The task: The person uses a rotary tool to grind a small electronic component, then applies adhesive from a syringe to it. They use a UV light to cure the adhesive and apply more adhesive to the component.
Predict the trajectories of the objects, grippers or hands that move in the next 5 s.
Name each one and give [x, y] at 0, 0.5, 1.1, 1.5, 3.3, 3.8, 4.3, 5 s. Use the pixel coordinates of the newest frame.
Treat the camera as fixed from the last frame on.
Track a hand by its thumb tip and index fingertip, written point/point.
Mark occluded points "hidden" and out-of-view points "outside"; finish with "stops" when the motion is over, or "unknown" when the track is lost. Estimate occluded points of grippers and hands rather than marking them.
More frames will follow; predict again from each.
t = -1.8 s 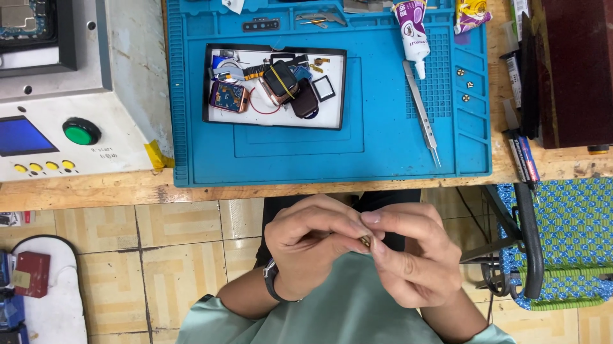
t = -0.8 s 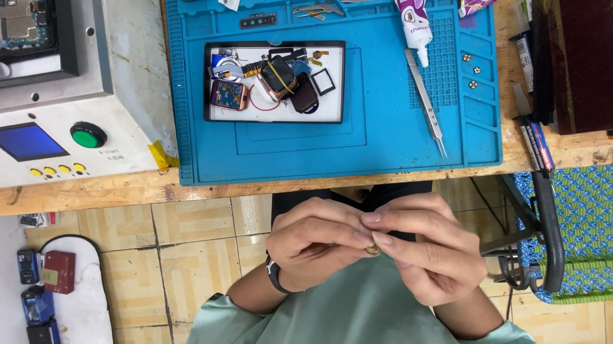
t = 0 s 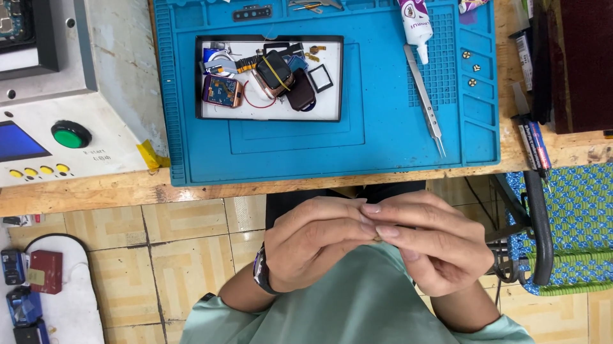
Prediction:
small round metal component: [377, 238] [376, 229] [341, 199] [317, 182] [309, 193] [374, 232] [384, 222] [376, 217]
left hand: [365, 241]/[369, 226] [367, 231]/[369, 215] [339, 203]/[332, 202] [315, 190]/[297, 183] [305, 190]/[277, 174] [357, 241]/[334, 232] [370, 231]/[347, 218] [364, 223]/[334, 203]
right hand: [404, 245]/[381, 231] [399, 235]/[378, 221] [477, 174]/[532, 128] outside unknown

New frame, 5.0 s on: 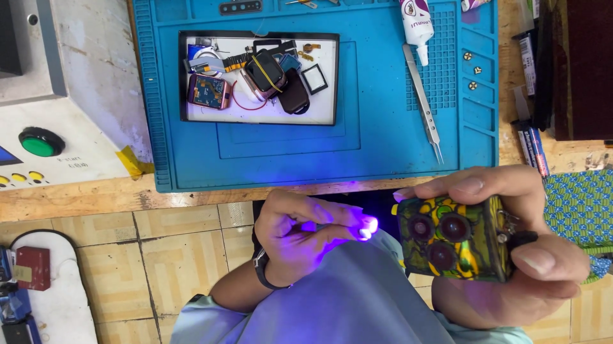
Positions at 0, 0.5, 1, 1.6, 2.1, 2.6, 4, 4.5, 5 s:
small round metal component: [365, 232] [364, 242] [362, 238] [360, 232] [361, 233] [355, 232] [322, 248] [304, 264] [317, 245]
green and yellow UV lamp: [452, 237] [450, 258] [439, 247] [429, 232] [428, 227] [416, 231] hidden hidden hidden
left hand: [352, 238]/[321, 218] [344, 259]/[330, 247] [351, 248]/[327, 241] [357, 241]/[328, 219] [347, 241]/[327, 230] [343, 241]/[320, 230] [321, 246]/[278, 230] [302, 263]/[264, 277] [315, 244]/[311, 237]
right hand: [538, 257]/[499, 249] [561, 304]/[531, 296] [568, 301]/[512, 291] [513, 254]/[485, 262] [516, 247]/[485, 249] [509, 251]/[470, 251] unknown

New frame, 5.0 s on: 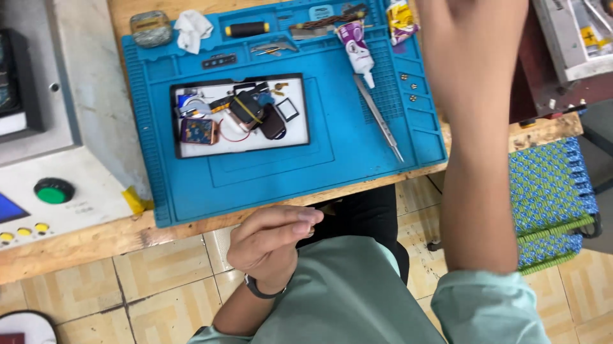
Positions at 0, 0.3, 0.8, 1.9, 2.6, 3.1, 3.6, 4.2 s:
small round metal component: [310, 230] [364, 216] [379, 215] hidden [340, 220] [342, 226] [346, 236] [350, 238]
RELIFE adhesive syringe: [472, 139] [472, 139] [472, 139] [472, 139] [480, 158] [456, 190] [444, 202] [441, 209]
left hand: [308, 230]/[304, 225] [354, 217]/[357, 213] [372, 215]/[377, 208] [359, 218]/[359, 209] [341, 225]/[336, 214] [343, 226]/[335, 221] [345, 236]/[341, 229] [348, 240]/[344, 230]
right hand: [433, 4]/[436, 23] [392, 218]/[393, 200] [386, 217]/[390, 205] [497, 168]/[496, 164] [482, 177]/[485, 151] [439, 215]/[503, 162] [426, 221]/[507, 182] [419, 222]/[508, 186]

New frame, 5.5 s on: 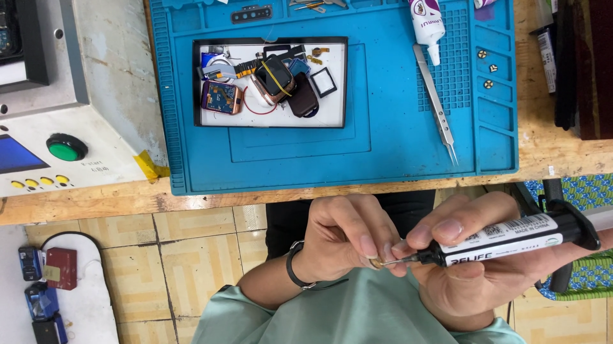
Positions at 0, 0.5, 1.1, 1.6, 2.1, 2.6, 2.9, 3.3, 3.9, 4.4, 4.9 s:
right hand: [522, 256]/[488, 228] [487, 258]/[543, 229] [466, 261]/[602, 237] [466, 262]/[604, 239] [506, 245]/[541, 230] [463, 252]/outside [463, 256]/outside [465, 251]/outside [471, 251]/outside [467, 248]/outside [465, 251]/outside

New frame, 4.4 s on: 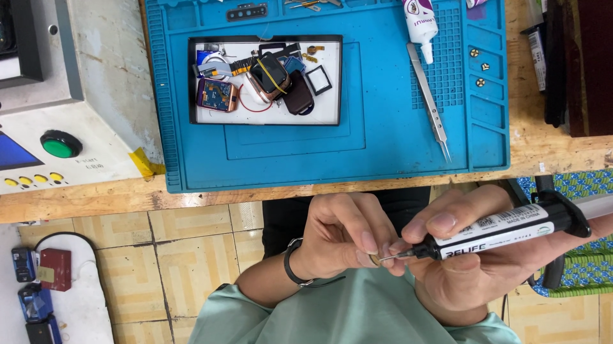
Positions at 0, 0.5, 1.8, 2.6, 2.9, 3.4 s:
right hand: [462, 243]/[607, 219] [460, 246]/[610, 218] [470, 256]/[611, 225] [465, 253]/[609, 228] [461, 255]/[607, 226] [464, 260]/outside

